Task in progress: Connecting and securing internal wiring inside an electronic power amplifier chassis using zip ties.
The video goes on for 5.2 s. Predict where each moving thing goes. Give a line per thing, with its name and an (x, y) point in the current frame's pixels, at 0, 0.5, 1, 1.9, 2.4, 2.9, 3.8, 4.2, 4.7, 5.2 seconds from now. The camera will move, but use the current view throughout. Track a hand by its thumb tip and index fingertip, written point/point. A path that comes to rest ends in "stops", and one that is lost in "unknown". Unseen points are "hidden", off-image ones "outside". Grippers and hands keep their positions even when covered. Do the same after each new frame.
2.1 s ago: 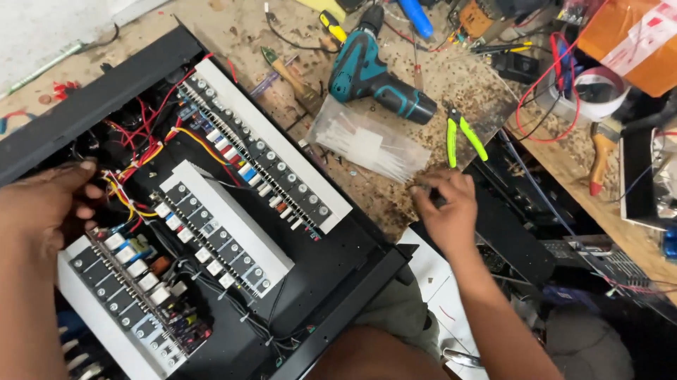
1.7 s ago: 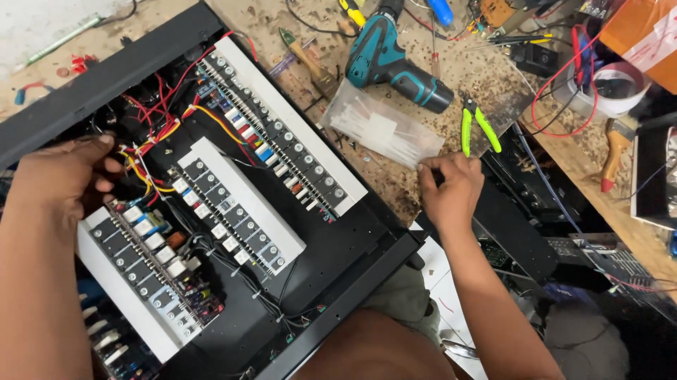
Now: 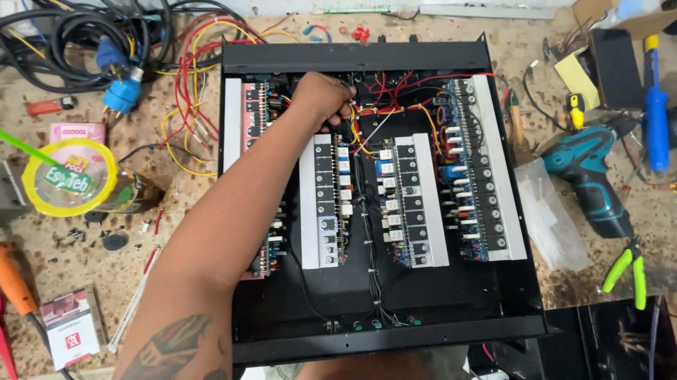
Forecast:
white zip tie: hidden (386, 89) (368, 91) (365, 93) (363, 94) (370, 98) stops
left hand: (355, 90)/(355, 99) (351, 95)/(351, 100) (351, 94)/(349, 96) (338, 94)/(352, 100) (343, 101)/(335, 104) (335, 108)/(329, 113) (367, 91)/(371, 94) (361, 96)/(373, 98) (349, 99)/(359, 96) (352, 96)/(363, 97)

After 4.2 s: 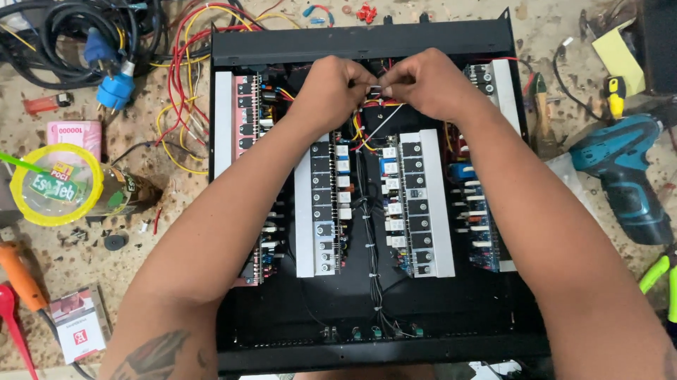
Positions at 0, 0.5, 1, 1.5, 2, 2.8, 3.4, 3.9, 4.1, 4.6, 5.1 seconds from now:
white zip tie: (374, 88) (372, 87) (373, 91) (377, 88) (376, 94) (370, 87) (368, 91) (363, 93) (361, 93) (361, 91) (366, 90)
left hand: (363, 85)/(376, 88) (350, 89)/(361, 85) (354, 85)/(366, 86) (367, 89)/(357, 96) (353, 91)/(358, 99) (347, 89)/(344, 89) (360, 79)/(354, 89) (342, 77)/(344, 76) (339, 80)/(338, 76) (351, 85)/(362, 79) (350, 78)/(358, 75)
right hand: (383, 90)/(379, 89) (380, 89)/(372, 68) (377, 91)/(367, 76) (376, 86)/(382, 94) (388, 100)/(393, 102) (389, 86)/(373, 84) (391, 90)/(371, 90) (379, 87)/(364, 89) (373, 88)/(366, 89) (379, 87)/(362, 86) (381, 88)/(366, 80)

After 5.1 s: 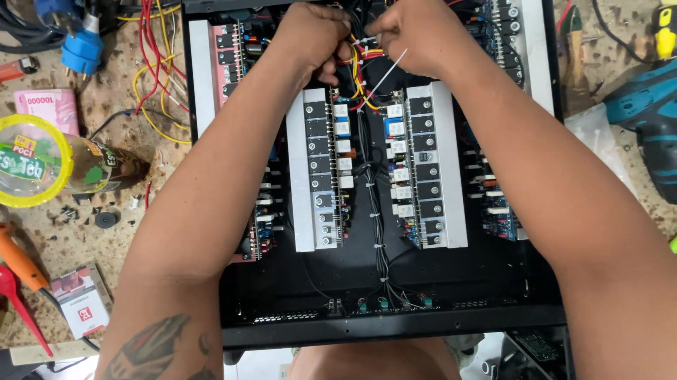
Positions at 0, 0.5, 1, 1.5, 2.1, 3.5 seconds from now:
red, yellow and black wire bundle: (355, 53) (356, 56) (359, 57) (362, 61) (358, 60) (356, 72)
left hand: (347, 25)/(357, 22) (349, 34)/(356, 43) (345, 27)/(357, 34) (365, 41)/(355, 48) (357, 39)/(351, 41) (354, 47)/(356, 54)
right hand: (385, 37)/(367, 28) (384, 35)/(358, 32) (387, 38)/(363, 39) (388, 39)/(372, 47) (395, 38)/(391, 43) (376, 48)/(367, 60)

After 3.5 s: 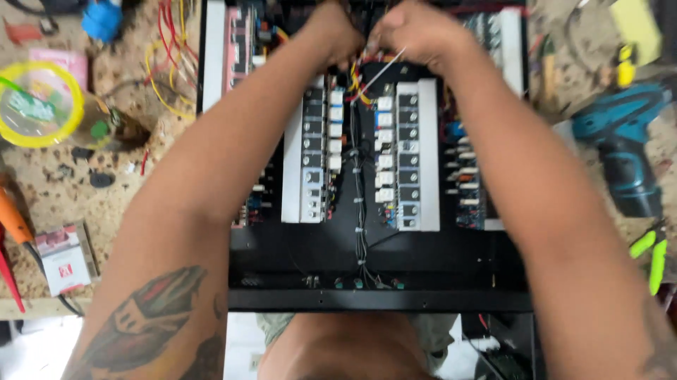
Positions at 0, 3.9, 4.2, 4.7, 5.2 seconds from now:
red, yellow and black wire bundle: (357, 65) (350, 42) (349, 42) (348, 40) (344, 39)
left hand: (357, 42)/(358, 49) outside/(315, 4) outside/(314, 21) (340, 62)/(340, 56) (341, 61)/(334, 53)
right hand: (376, 41)/(368, 52) (355, 22)/(361, 21) (349, 29)/(365, 41) (348, 25)/(356, 29) (352, 24)/(362, 29)

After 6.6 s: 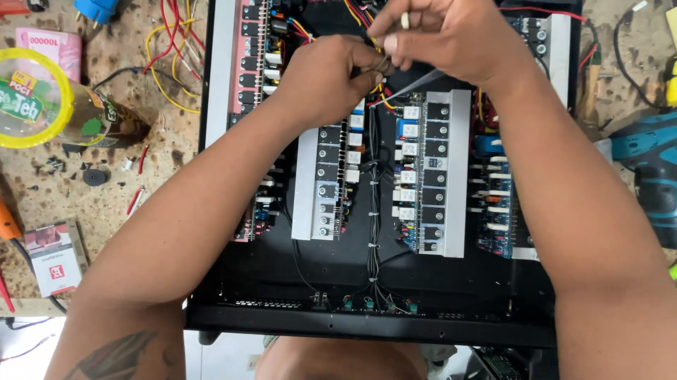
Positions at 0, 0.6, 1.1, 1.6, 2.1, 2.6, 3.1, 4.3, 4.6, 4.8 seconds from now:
black cable with white connector: (396, 42) (387, 105) (378, 101) (372, 95) (371, 98) (373, 113) hidden hidden hidden hidden
left hand: (375, 74)/(368, 84) (361, 81)/(382, 90) (364, 87)/(377, 95) (363, 85)/(377, 94) (359, 89)/(368, 98) (357, 79)/(380, 82) (355, 23)/(336, 45) outside/(370, 27) (348, 2)/(370, 18) (352, 25)/(377, 30)
right hand: (385, 41)/(378, 32) (397, 114)/(387, 105) (388, 140)/(389, 142) (383, 141)/(385, 151) (383, 135)/(384, 140) (480, 16)/(489, 51) (421, 27)/(413, 27) (406, 33)/(391, 27) (403, 30)/(389, 27) (394, 32)/(381, 27)

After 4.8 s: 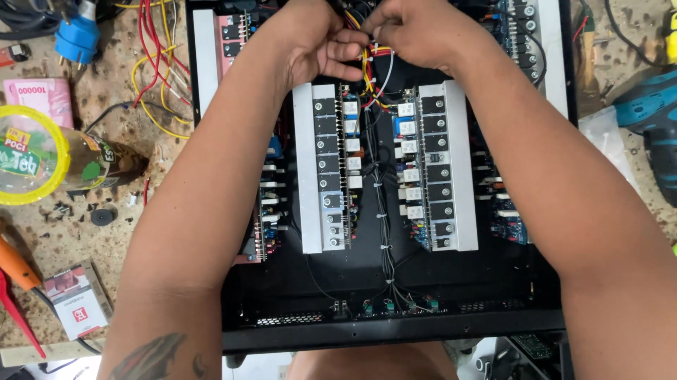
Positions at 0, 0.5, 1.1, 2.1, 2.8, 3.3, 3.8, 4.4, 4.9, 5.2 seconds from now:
white zip tie: hidden (382, 33) (383, 31) (374, 35) (389, 29) (376, 32) (378, 36) (369, 31) (366, 30) (364, 27)
right hand: (377, 31)/(363, 28) (370, 49)/(345, 43) (378, 53)/(344, 40) (381, 30)/(361, 24) (381, 45)/(359, 26) (382, 18)/(387, 23) (387, 33)/(361, 34) (380, 32)/(363, 26) (373, 26)/(365, 27) (373, 24)/(365, 25)

